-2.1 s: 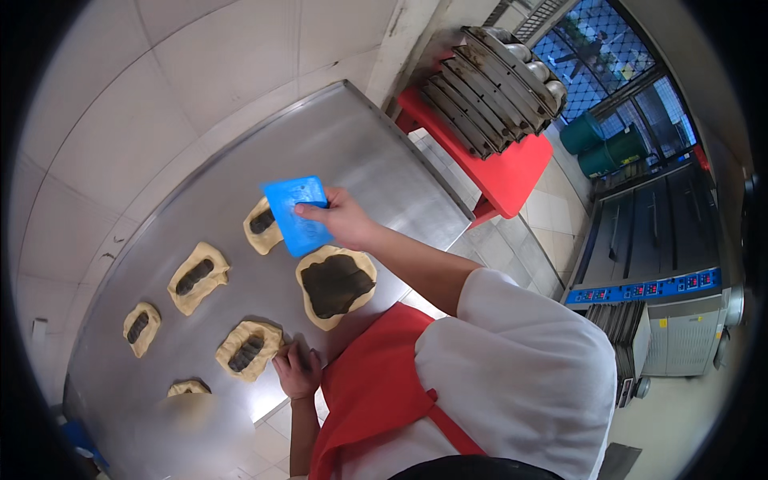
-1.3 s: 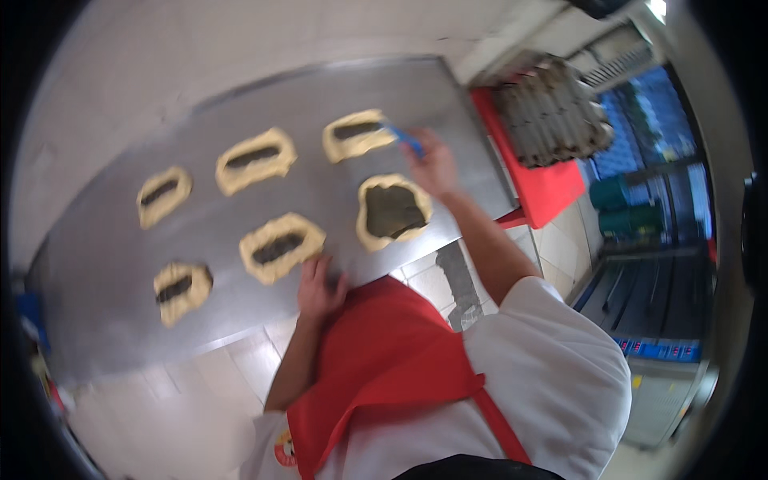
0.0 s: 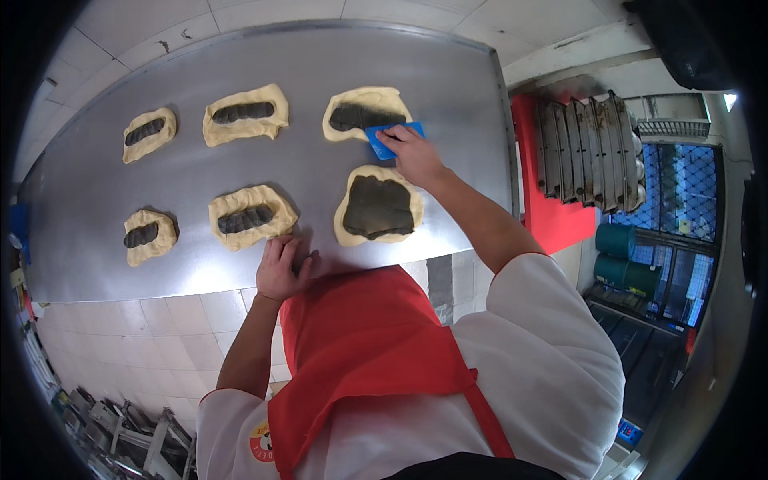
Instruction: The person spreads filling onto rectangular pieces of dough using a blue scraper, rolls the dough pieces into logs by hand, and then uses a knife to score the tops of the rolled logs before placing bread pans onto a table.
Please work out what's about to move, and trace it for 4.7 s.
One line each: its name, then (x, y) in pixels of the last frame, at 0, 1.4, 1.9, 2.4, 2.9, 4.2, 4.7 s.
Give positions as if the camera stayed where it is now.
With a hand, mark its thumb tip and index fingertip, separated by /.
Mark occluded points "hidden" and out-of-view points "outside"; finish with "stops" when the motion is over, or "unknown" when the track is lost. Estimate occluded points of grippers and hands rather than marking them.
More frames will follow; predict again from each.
blue plastic scraper: (395, 139) (362, 87) (398, 71) (242, 228) (260, 230) (239, 198) (273, 185)
left hand: (309, 260)/(299, 240) (312, 267)/(299, 246) (316, 259)/(304, 238) (246, 280)/(242, 271) (231, 292)/(224, 284) (229, 271)/(209, 249) (194, 303)/(182, 288)
right hand: (402, 155)/(380, 137) (354, 88)/(372, 78) (396, 62)/(410, 65) (260, 239)/(234, 226) (272, 245)/(248, 235) (221, 214)/(244, 178) (253, 193)/(288, 166)

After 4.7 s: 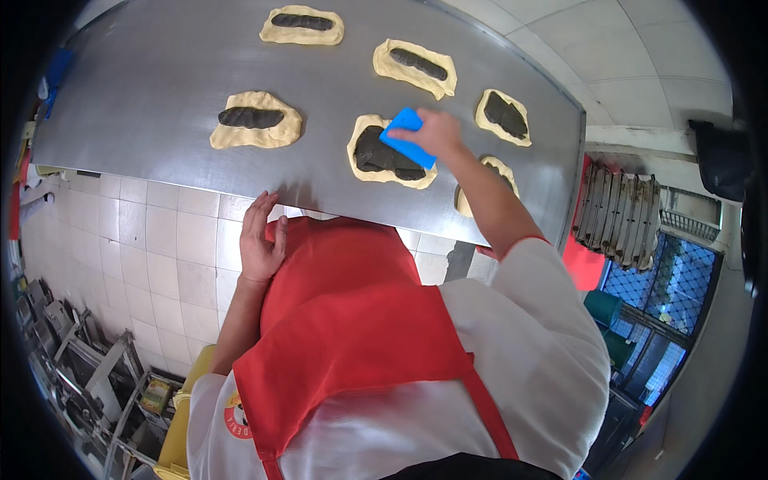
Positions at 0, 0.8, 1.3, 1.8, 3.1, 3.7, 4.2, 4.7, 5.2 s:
blue plastic scraper: (408, 137) (260, 127) (245, 160) (285, 163) (285, 93) (314, 66) (403, 58) (407, 66) (419, 100)
left hand: (280, 218)/(276, 196) (195, 133)/(191, 113) (202, 144)/(210, 125) (240, 160)/(245, 121) (198, 116)/(193, 98) (199, 116)/(195, 97) (194, 115)/(190, 99) stops
right hand: (391, 135)/(423, 128) (276, 141)/(256, 120) (244, 178)/(226, 158) (281, 180)/(264, 160) (268, 93)/(296, 86) (303, 55)/(326, 59) (415, 72)/(405, 54) (420, 84)/(406, 65) (426, 116)/(410, 96)

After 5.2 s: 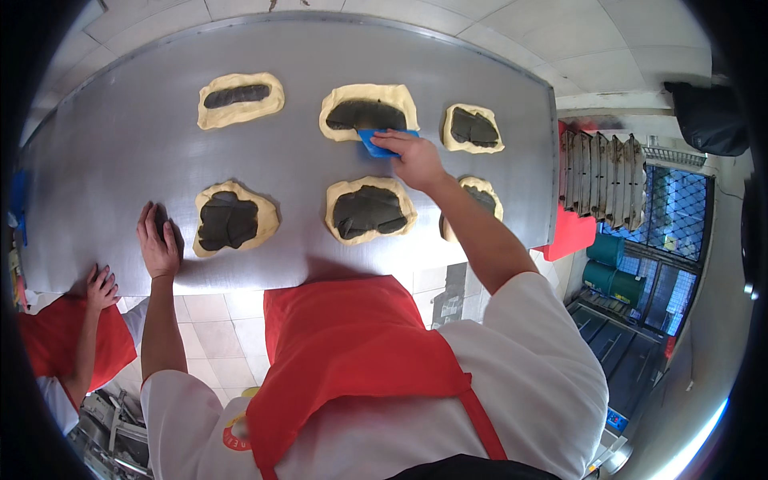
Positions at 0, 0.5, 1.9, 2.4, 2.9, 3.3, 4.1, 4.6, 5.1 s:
blue plastic scraper: (385, 142) (421, 106) (374, 52) (228, 115) (262, 104) (259, 110) (236, 86) (267, 75) (230, 186)
left hand: (165, 221)/(154, 204) (162, 228)/(149, 210) (170, 221)/(156, 204) (178, 224)/(164, 203) (179, 224)/(164, 204) (176, 224)/(162, 204) (172, 232)/(159, 215) (173, 231)/(160, 212) (189, 235)/(190, 223)
right hand: (396, 156)/(375, 141) (418, 106)/(437, 102) (365, 46)/(373, 40) (238, 129)/(216, 117) (277, 113)/(257, 104) (274, 114)/(270, 104) (223, 94)/(250, 74) (256, 75)/(288, 63) (237, 189)/(233, 191)

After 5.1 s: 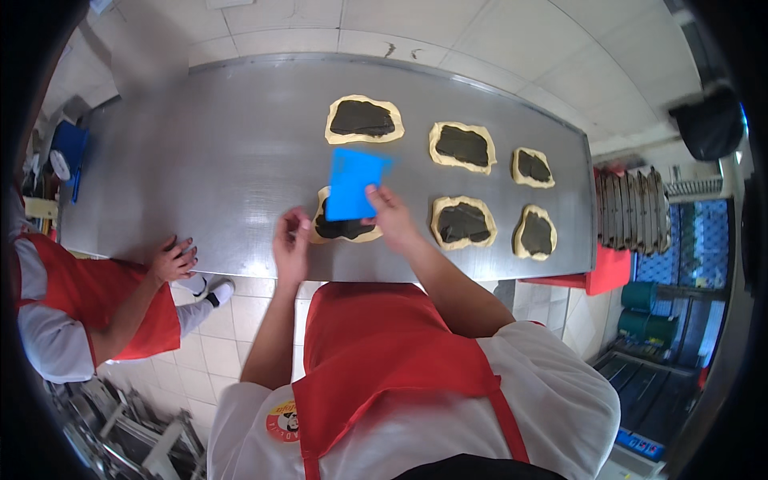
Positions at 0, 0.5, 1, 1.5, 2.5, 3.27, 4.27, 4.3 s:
blue plastic scraper: (355, 185) (233, 189) (234, 183) stops
dough piece with dark filling: (535, 233) (535, 233) (535, 233) (535, 233) (521, 240) (508, 241) stops
left hand: (307, 220)/(304, 213) (218, 200)/(207, 201) (377, 247)/(392, 213) (547, 340)/(581, 309) (528, 212)/(527, 199) (515, 243)/(518, 219) (514, 252)/(514, 224) (511, 257)/(512, 227)
right hand: (364, 186)/(353, 191) (405, 273)/(405, 269) (387, 298)/(369, 287) (594, 297)/(572, 264) (537, 213)/(541, 199) (524, 244)/(525, 225) (521, 256)/(529, 240) (521, 260)/(528, 243)

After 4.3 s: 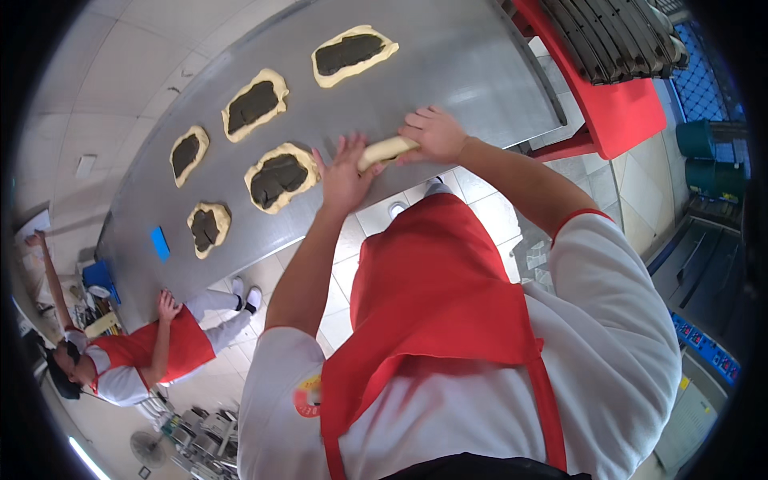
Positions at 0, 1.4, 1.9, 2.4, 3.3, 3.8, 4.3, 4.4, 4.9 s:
dough piece with dark filling: (386, 150) (423, 163) (408, 128) (406, 151) (405, 128) (415, 141) (415, 27) (406, 2) outside
left hand: (384, 168)/(362, 133) (415, 188)/(408, 155) (404, 121)/(386, 90) (460, 145)/(450, 117) (396, 107)/(376, 82) (392, 177)/(367, 135) (375, 40)/(371, 15) (369, 14)/outside (331, 59)/(325, 44)
right hand: (401, 164)/(405, 137) (423, 182)/(413, 152) (404, 106)/(401, 84) (473, 144)/(484, 120) (404, 104)/(403, 76) (453, 142)/(439, 111) (459, 16)/(448, 1) outside (344, 49)/(334, 31)

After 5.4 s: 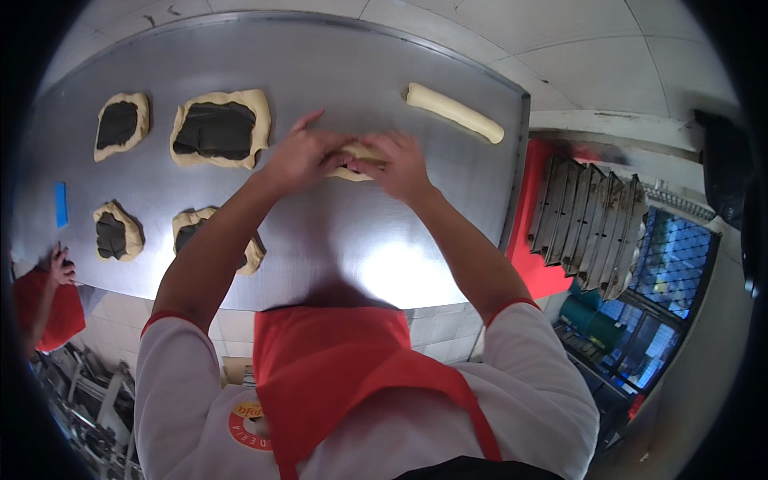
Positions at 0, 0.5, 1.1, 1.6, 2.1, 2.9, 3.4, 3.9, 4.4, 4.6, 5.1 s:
dough piece with dark filling: (355, 162) (348, 157) (351, 156) (354, 167) (360, 164) (356, 203) (366, 234) (379, 253) (374, 246) (430, 194) (445, 127)
left hand: (345, 159)/(352, 132) (337, 154)/(340, 117) (347, 163)/(345, 116) (340, 177)/(347, 136) (349, 180)/(345, 153) (355, 178)/(345, 142) (378, 222)/(374, 191) (343, 281)/(334, 255) (325, 262)/(337, 237) (363, 194)/(379, 168) (368, 134)/(367, 107)
right hand: (353, 168)/(360, 139) (359, 156)/(371, 121) (359, 161)/(376, 135) (356, 181)/(369, 146) (359, 177)/(368, 143) (362, 157)/(380, 122) (383, 223)/(395, 193) (415, 258)/(428, 235) (418, 250)/(412, 231) (472, 214)/(481, 194) (478, 153)/(503, 143)

